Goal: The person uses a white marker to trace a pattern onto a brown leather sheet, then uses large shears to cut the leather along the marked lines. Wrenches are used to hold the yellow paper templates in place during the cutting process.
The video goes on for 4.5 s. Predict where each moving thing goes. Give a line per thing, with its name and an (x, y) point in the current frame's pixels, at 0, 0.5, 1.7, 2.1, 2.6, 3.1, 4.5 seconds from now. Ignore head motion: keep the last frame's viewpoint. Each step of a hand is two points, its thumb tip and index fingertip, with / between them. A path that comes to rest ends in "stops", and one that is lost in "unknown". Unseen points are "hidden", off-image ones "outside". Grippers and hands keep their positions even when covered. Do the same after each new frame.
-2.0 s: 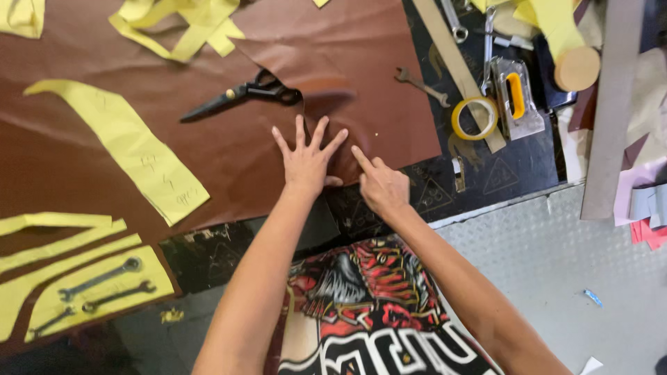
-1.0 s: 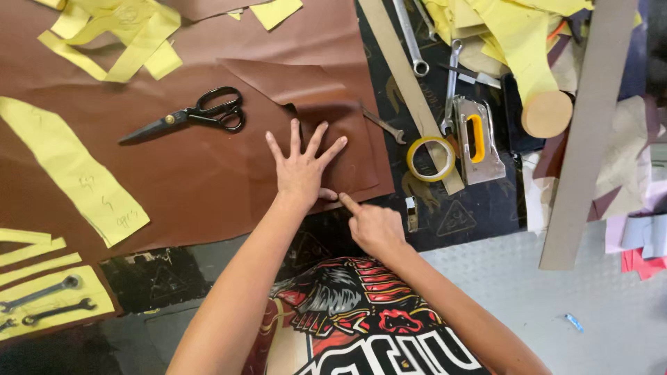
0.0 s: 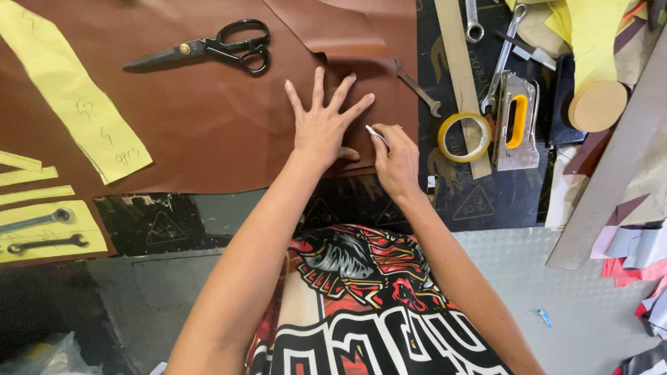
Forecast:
white marker: (375, 133) (361, 149) (366, 155) (371, 179) (412, 192) (427, 178) (391, 189)
cut brown leather piece: (349, 73) (349, 69) (350, 75) (350, 79) (344, 142) (342, 120) outside
curved yellow paper template: (71, 96) (71, 96) (71, 96) (71, 96) (71, 96) (71, 96) (63, 78)
left hand: (353, 159)/(371, 95) (356, 153)/(375, 89) (349, 166)/(370, 94) (347, 172)/(369, 100) (334, 186)/(338, 139) (338, 156)/(333, 89) (86, 120)/(24, 67)
right hand: (375, 136)/(375, 126) (363, 153)/(360, 145) (369, 164)/(367, 156) (374, 185)/(372, 179) (408, 195)/(405, 174) (435, 182)/(426, 173) (384, 201)/(384, 190)

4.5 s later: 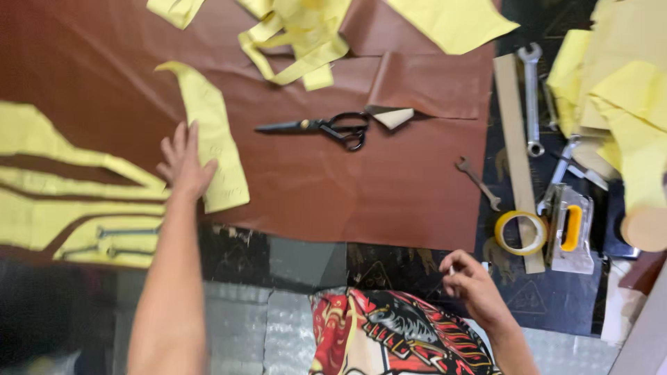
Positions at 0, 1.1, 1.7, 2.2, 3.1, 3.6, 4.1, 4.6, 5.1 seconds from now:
curved yellow paper template: (213, 135) (452, 265) (329, 299) (110, 337) outside outside outside outside outside
left hand: (216, 166)/(195, 125) (426, 280)/(409, 226) (315, 302)/(315, 290) (112, 334)/(97, 314) outside outside outside outside outside
right hand: (445, 281)/(445, 271) (452, 258)/(451, 240) (351, 284)/(349, 232) (159, 311)/(169, 306) outside outside outside outside outside

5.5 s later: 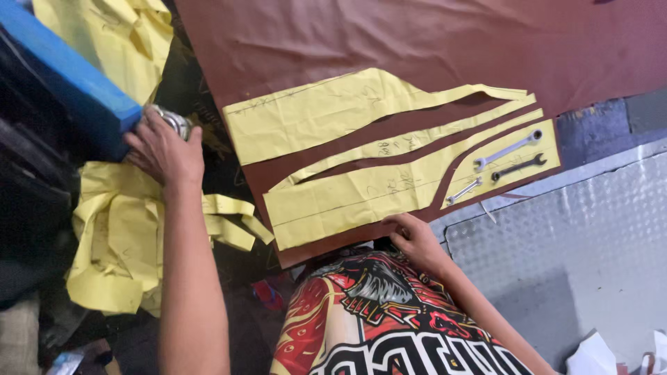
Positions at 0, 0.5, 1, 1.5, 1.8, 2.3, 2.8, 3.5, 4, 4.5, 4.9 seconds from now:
black shears: outside outside outside outside outside outside outside outside outside outside (661, 66)
white marker: hidden hidden hidden hidden hidden (585, 132) (610, 63) (604, 82) stops
chrome tape measure: (170, 124) (169, 124) (181, 138) (152, 225) (163, 227) hidden hidden hidden hidden hidden hidden
left hand: (202, 135)/(152, 111) (199, 138)/(135, 124) (219, 142)/(160, 136) (188, 231)/(129, 231) (202, 221)/(146, 219) (483, 150)/(482, 135) (535, 159)/(530, 149) (531, 199)/(522, 193) (566, 185)/(557, 182) (558, 190)/(548, 189) (561, 185)/(551, 181)
right hand: (393, 237)/(387, 223) (407, 230)/(403, 215) (394, 220)/(388, 205) (395, 226)/(390, 212) (420, 242)/(416, 235) (588, 133)/(591, 130) (619, 63)/(622, 54) (614, 133)/(613, 116) outside outside outside

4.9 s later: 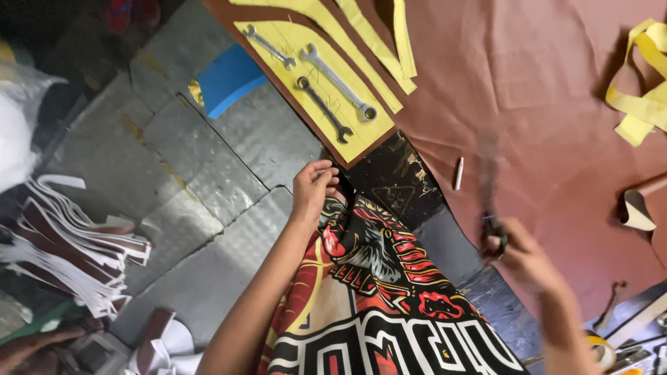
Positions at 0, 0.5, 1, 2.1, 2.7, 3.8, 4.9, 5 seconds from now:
black shears: (490, 208) (387, 222) (390, 217) (378, 204) (376, 202) (368, 193) (359, 185) (361, 198)
left hand: (329, 171)/(331, 164) (329, 172)/(333, 167) (333, 169)/(336, 165) (336, 161)/(337, 164) (336, 161)/(335, 161) (335, 160)/(333, 160) (316, 172)/(316, 175) (296, 169)/(297, 174)
right hand: (496, 249)/(488, 233) (415, 253)/(407, 242) (415, 249)/(406, 236) (401, 237)/(393, 224) (398, 233)/(392, 221) (388, 224)/(381, 212) (379, 216)/(373, 204) (386, 226)/(379, 211)

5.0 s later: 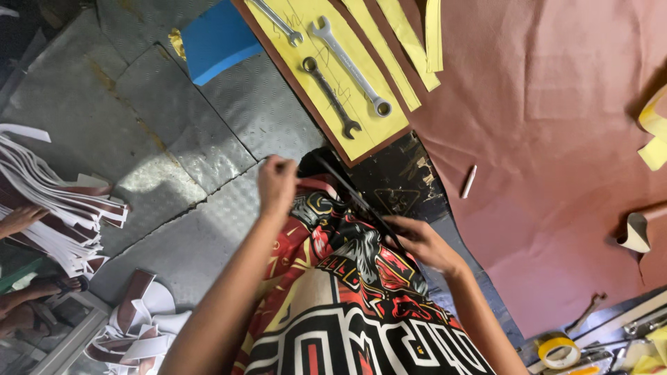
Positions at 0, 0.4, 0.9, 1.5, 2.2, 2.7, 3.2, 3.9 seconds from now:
black shears: (364, 205) (404, 228) (400, 224) (377, 203) (358, 173) (353, 169) (344, 157) (335, 148)
left hand: (292, 161)/(293, 167) (323, 158)/(323, 123) (318, 198)/(329, 175) (294, 169)/(296, 158) (297, 140)/(299, 131) (295, 147)/(299, 137) (291, 145)/(295, 136) (289, 146)/(291, 136)
right hand: (388, 237)/(380, 217) (428, 264)/(418, 247) (421, 262)/(412, 244) (401, 239)/(391, 222) (378, 212)/(370, 196) (372, 204)/(363, 191) (365, 197)/(357, 181) (358, 190)/(350, 176)

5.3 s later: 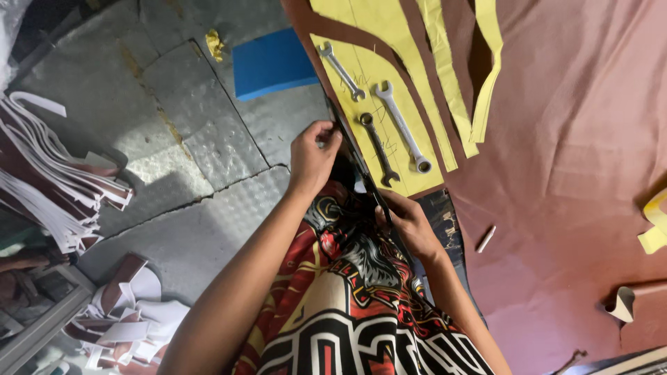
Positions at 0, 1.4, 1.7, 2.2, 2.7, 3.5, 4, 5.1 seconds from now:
black shears: (364, 172) (348, 133) (344, 121) (340, 116) (332, 97) (324, 115) (415, 229) (465, 245)
left hand: (339, 135)/(333, 129) (321, 140)/(315, 144) (322, 141)/(317, 143) (319, 148)/(313, 148) (318, 150)/(312, 152) (292, 161)/(287, 163) (339, 166)/(353, 155) (412, 198)/(434, 180)
right hand: (379, 210)/(371, 194) (365, 183)/(359, 168) (366, 173)/(358, 157) (357, 159)/(351, 144) (349, 139)/(344, 126) (352, 154)/(344, 138) (427, 279)/(420, 260) (480, 279)/(465, 263)

